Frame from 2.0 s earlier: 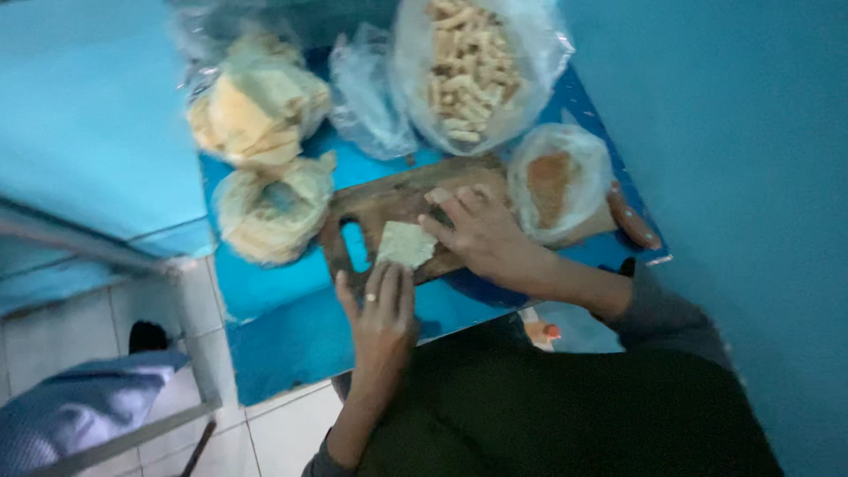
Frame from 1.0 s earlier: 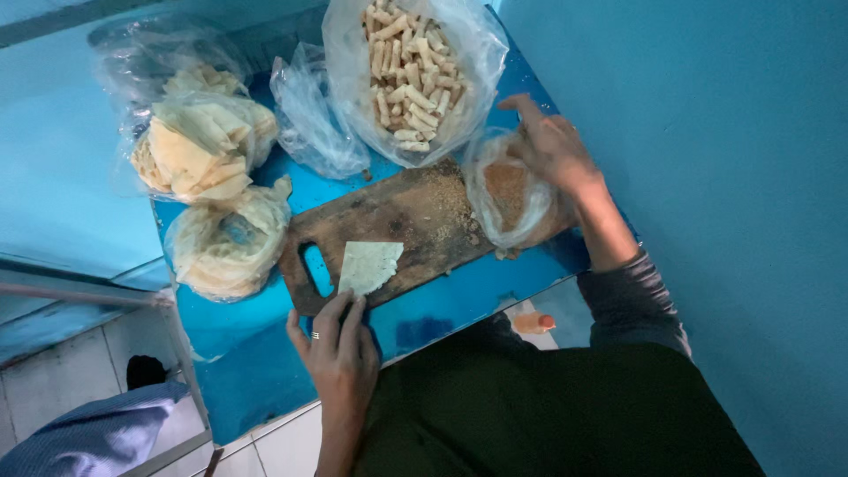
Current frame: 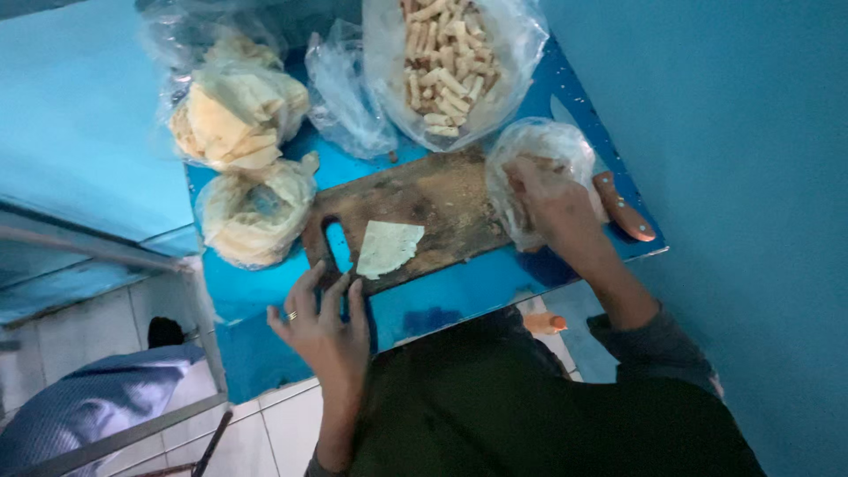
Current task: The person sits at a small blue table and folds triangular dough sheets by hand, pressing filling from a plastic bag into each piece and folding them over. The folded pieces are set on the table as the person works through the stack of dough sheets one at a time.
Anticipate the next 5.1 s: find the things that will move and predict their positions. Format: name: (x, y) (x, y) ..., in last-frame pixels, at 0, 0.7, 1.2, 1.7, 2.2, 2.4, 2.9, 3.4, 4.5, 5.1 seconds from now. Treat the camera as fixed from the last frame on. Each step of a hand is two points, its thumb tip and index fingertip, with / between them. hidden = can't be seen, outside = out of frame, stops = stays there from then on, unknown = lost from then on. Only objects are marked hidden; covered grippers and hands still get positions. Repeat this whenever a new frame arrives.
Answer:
left hand: (357, 285)/(346, 278) (373, 271)/(364, 262) (376, 270)/(371, 263) (375, 271)/(370, 268) (380, 262)/(375, 240) (387, 255)/(378, 237) (389, 270)/(382, 259) (386, 257)/(379, 252) stops
right hand: (514, 191)/(513, 169) (386, 260)/(370, 227) (427, 226)/(412, 188) (417, 230)/(407, 195) (419, 232)/(408, 195) (417, 233)/(408, 195) (401, 245)/(391, 203) (400, 246)/(382, 220) (395, 253)/(388, 227) (398, 252)/(389, 225)

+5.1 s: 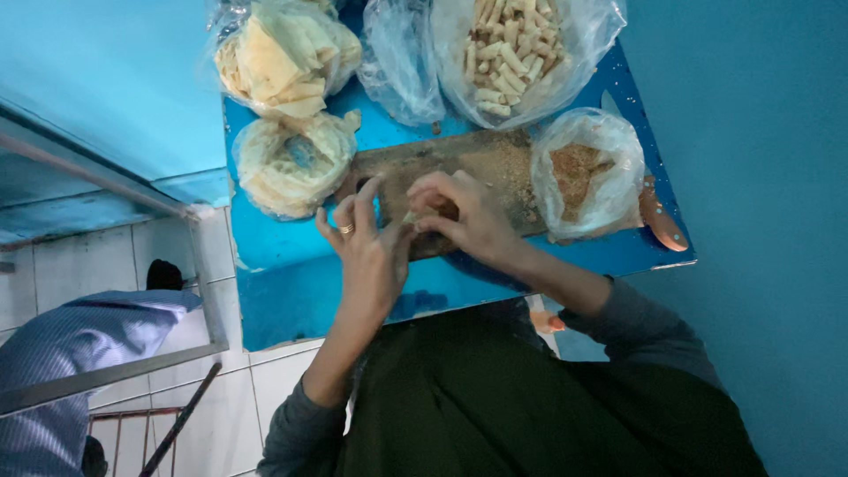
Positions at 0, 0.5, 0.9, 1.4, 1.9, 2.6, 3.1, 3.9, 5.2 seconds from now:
left hand: (411, 235)/(406, 222) (408, 227)/(406, 217) (364, 229)/(361, 201) (350, 253)/(332, 229) (334, 257)/(315, 234) (336, 263)/(319, 240) (331, 277)/(313, 254) (338, 269)/(321, 246) (311, 278)/(298, 260)
right hand: (424, 227)/(420, 198) (427, 217)/(425, 189) (423, 216)/(420, 201) (412, 181)/(407, 151) (424, 227)/(403, 197) (493, 28)/outside (271, 57)/(228, 5) (499, 161)/(502, 106) (485, 166)/(489, 119)

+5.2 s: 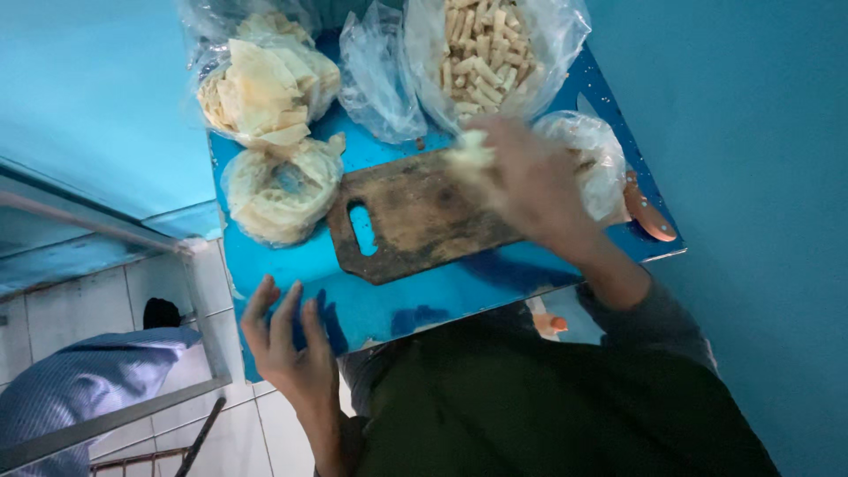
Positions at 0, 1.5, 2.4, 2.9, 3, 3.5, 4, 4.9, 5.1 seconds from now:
stack of triangular dough sheets: (472, 156) (421, 256) (393, 264) (350, 280) (354, 279) (385, 279) (390, 276) (391, 270) (382, 274)
triangular dough sheet: hidden (445, 236) (458, 229) (418, 215) (416, 217) (423, 214) stops
triangular dough sheet: hidden hidden hidden hidden hidden hidden hidden (429, 239) (450, 236)
left hand: (309, 302)/(294, 285) (394, 261)/(401, 245) (374, 271)/(365, 257) (330, 289)/(321, 275) (334, 287)/(325, 273) (382, 281)/(365, 265) (391, 282)/(377, 263) (366, 282)/(367, 269) (348, 289)/(351, 274)
right hand: (471, 176)/(470, 130) (452, 243)/(455, 194) (479, 218)/(474, 188) (433, 245)/(424, 220) (438, 240)/(429, 214) (409, 271)/(408, 246) (424, 273)/(426, 240) (455, 230)/(454, 213) (474, 216)/(470, 200)

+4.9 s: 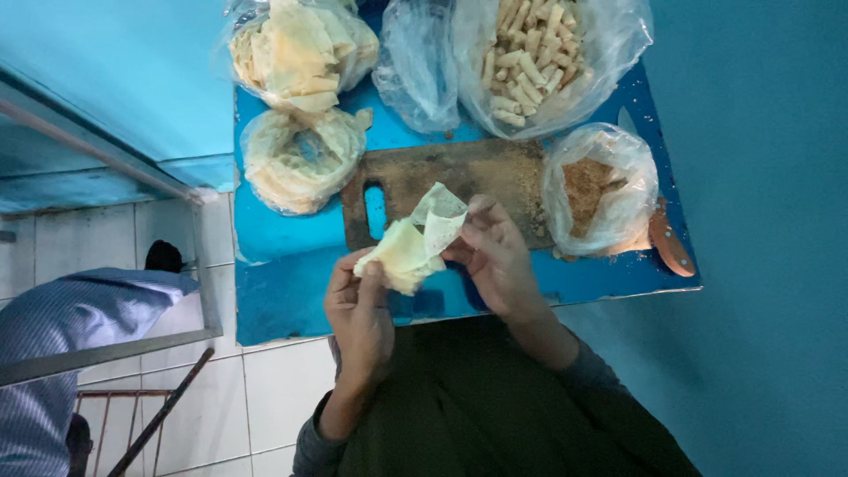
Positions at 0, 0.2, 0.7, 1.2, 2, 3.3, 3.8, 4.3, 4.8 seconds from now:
stack of triangular dough sheets: (398, 257) (388, 259) (344, 263) (354, 263) (340, 267) (327, 270) stops
triangular dough sheet: (441, 232) (463, 232) (441, 214) (440, 211) (439, 217) (446, 211) (445, 216) (450, 209) (442, 208)
left hand: (371, 265)/(373, 251) (352, 268)/(357, 254) (314, 269)/(317, 256) (323, 269)/(327, 256) (318, 265)/(297, 241) (412, 222)/(425, 190) (428, 253)/(429, 218) (437, 247)/(434, 214) (449, 250)/(447, 220)
right hand: (469, 228)/(471, 210) (491, 216)/(490, 199) (440, 248)/(443, 228) (439, 252)/(434, 231) (461, 219)/(456, 199) (450, 196)/(440, 169) (440, 193)/(444, 192) (464, 172)/(461, 158) (400, 134)/(352, 124)

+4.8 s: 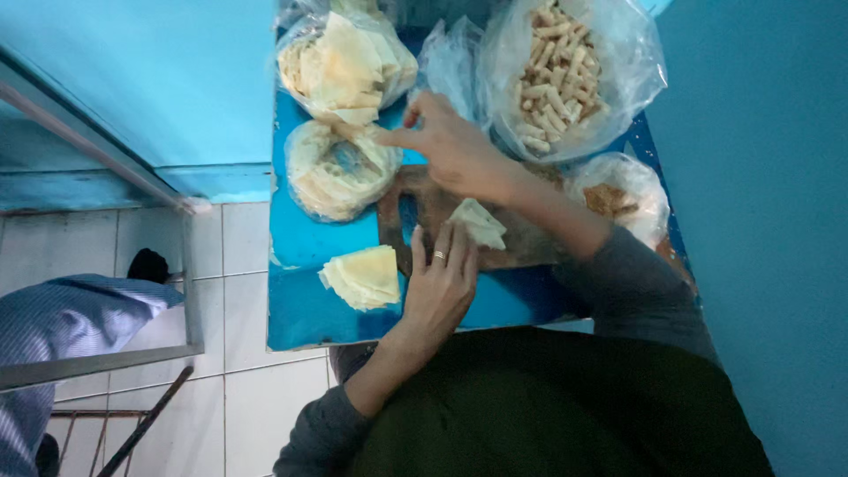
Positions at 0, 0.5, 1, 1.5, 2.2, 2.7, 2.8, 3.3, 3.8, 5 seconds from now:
left hand: (468, 263)/(467, 235) (464, 270)/(465, 240) (464, 272)/(466, 238) (442, 270)/(450, 238) (432, 264)/(448, 232) (432, 237)/(422, 218) (432, 235)/(423, 219) (432, 234)/(430, 217) (433, 232)/(429, 223) (449, 237)/(452, 218)
right hand: (427, 151)/(383, 139) (386, 171)/(378, 182) (488, 189)/(453, 186) (509, 223)/(489, 198) (572, 226)/(591, 196) (443, 255)/(445, 221) (453, 247)/(444, 224) (484, 231)/(489, 198) (483, 228)/(490, 197) (493, 230)/(508, 194)

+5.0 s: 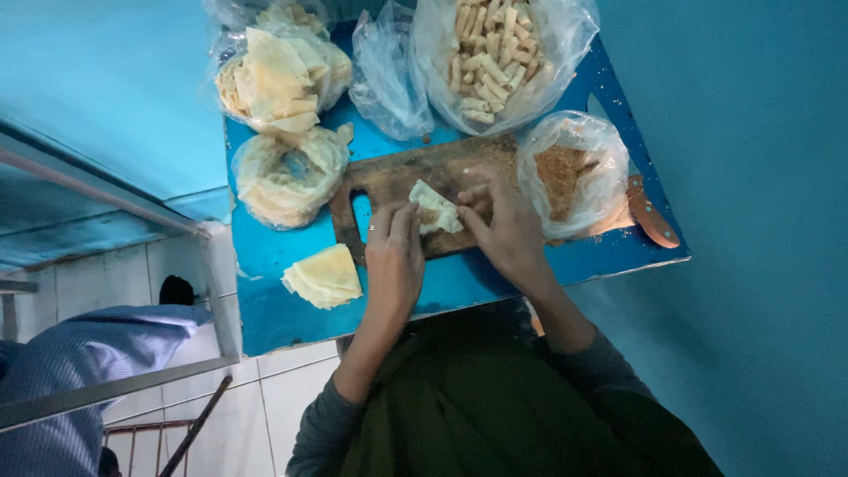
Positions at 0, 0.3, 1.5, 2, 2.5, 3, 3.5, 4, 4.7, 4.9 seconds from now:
triangular dough sheet: (433, 211) (431, 210) (425, 210) (425, 209) (430, 208) (423, 203) (421, 198) stops
left hand: (415, 226)/(415, 206) (408, 231)/(410, 203) (407, 237)/(400, 229) (405, 229)/(401, 216) (411, 231)/(417, 201) (421, 220)/(418, 214) (416, 219)/(412, 204) (413, 221)/(410, 214) (413, 203)/(408, 184) (411, 205)/(404, 197)
right hand: (461, 212)/(469, 173) (459, 218)/(461, 180) (458, 228)/(457, 194) (456, 215)/(455, 180) (456, 215)/(459, 179) (435, 214)/(433, 187) (432, 229)/(424, 193) (427, 211)/(423, 182) (430, 207)/(429, 178) (427, 197)/(427, 171)

